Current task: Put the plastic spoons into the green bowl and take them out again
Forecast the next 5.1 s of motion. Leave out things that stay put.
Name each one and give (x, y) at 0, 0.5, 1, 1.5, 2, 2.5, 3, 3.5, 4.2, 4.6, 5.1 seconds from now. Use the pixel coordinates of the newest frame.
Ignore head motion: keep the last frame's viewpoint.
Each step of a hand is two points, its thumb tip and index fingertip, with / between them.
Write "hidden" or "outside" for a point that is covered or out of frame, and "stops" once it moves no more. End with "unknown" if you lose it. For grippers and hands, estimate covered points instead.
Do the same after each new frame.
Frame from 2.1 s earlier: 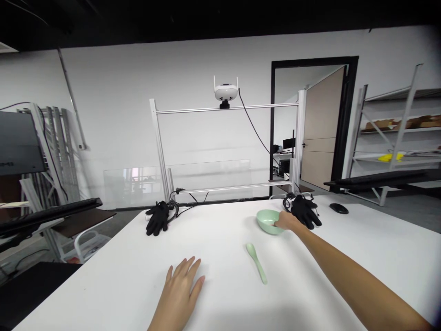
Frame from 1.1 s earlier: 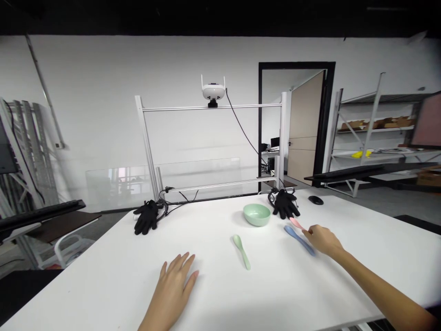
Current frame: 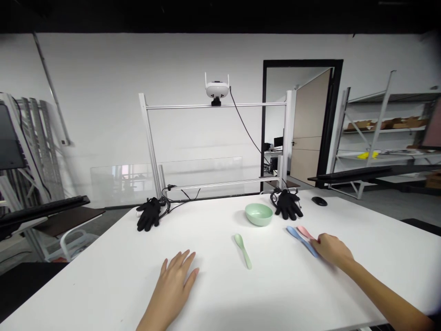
blue plastic spoon: (302, 240) (302, 240) (297, 236) (278, 239) (276, 242) stops
right hand: (312, 239)/(320, 250) (301, 238)/(301, 235) (301, 239)/(298, 235) (280, 241)/(284, 248) (279, 244)/(283, 249) (275, 236)/(282, 245) (258, 220)/(262, 215) (254, 232)/(256, 224) (256, 232)/(258, 225) (256, 232)/(259, 226) (278, 228)/(281, 225)

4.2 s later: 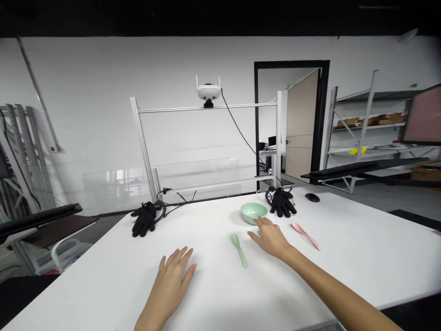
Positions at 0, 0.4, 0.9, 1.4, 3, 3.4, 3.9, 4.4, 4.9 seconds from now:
pink plastic spoon: (305, 234) (305, 234) (305, 234) (305, 234) (255, 210) (255, 215) stops
right hand: (251, 232)/(253, 224) (251, 232)/(254, 226) (271, 226)/(274, 223) (297, 225)/(307, 236) (253, 209)/(262, 211) (254, 215)/(261, 211) (255, 215)/(262, 212) (260, 215)/(262, 213) (269, 238)/(268, 235)

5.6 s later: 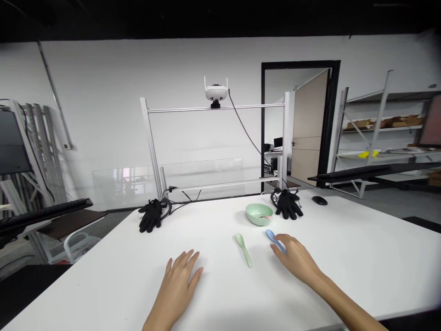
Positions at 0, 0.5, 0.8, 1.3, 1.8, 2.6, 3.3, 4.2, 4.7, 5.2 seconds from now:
pink plastic spoon: (265, 217) (265, 217) (265, 217) (265, 217) (261, 216) (282, 234) (284, 239) (281, 240) (277, 237) (277, 237)
right hand: (275, 245)/(273, 241) (274, 245)/(272, 241) (271, 232)/(272, 228) (263, 213)/(267, 212) (260, 217)/(265, 212) (290, 242)/(296, 250) (291, 246)/(296, 254) (290, 247)/(295, 254) (288, 241)/(294, 250) (282, 247)/(280, 240)

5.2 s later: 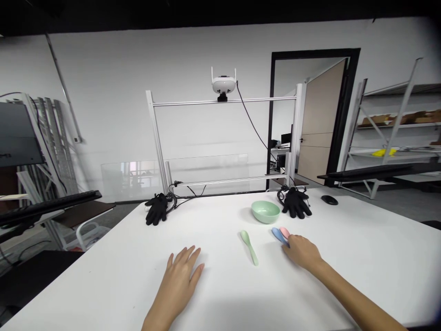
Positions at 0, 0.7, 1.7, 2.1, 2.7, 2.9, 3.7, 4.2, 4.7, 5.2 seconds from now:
pink plastic spoon: (286, 234) (286, 234) (286, 234) (286, 234) (286, 234) (286, 234) (286, 234) (286, 234) (286, 234) (292, 243)
blue plastic spoon: (283, 240) (307, 230) (318, 237) stops
right hand: (289, 246)/(286, 238) (314, 235)/(317, 241) (323, 242)/(326, 246) (322, 243)/(326, 246) (301, 233)/(304, 231) (287, 236)/(288, 232) (280, 249)/(280, 241) (280, 247)/(280, 240) (288, 231)/(303, 253) (298, 246)/(301, 252)

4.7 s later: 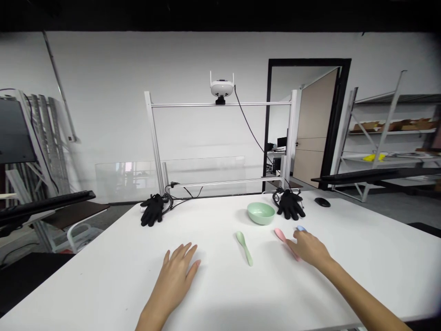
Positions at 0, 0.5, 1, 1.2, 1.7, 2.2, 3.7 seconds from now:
pink plastic spoon: (286, 241) (285, 242) (271, 212) (266, 212) (264, 215) (264, 215) (267, 217)
right hand: (283, 232)/(297, 254) (292, 246)/(295, 253) (276, 218)/(280, 223) (270, 214)/(273, 218) (262, 215)/(272, 216) (264, 215)/(271, 217) (278, 251)/(279, 241)

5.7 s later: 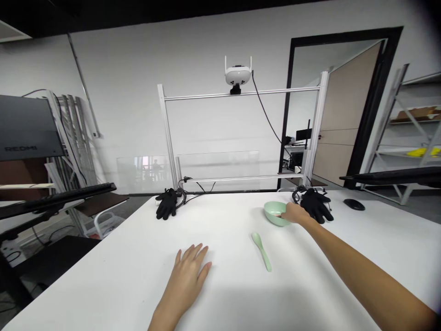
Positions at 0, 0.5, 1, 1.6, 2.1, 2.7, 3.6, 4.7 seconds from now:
pink plastic spoon: (281, 216) (279, 215) (276, 246) stops
green plastic spoon: (262, 250) (262, 250) (262, 250) (262, 250) (262, 250) (259, 244) (292, 240) (300, 247)
right hand: (278, 214)/(287, 212) (281, 219)/(285, 225) (277, 247)/(280, 253) (277, 252)/(280, 259) (273, 246)/(279, 256) (262, 252)/(264, 253) (295, 243)/(299, 249) (300, 247)/(307, 254)

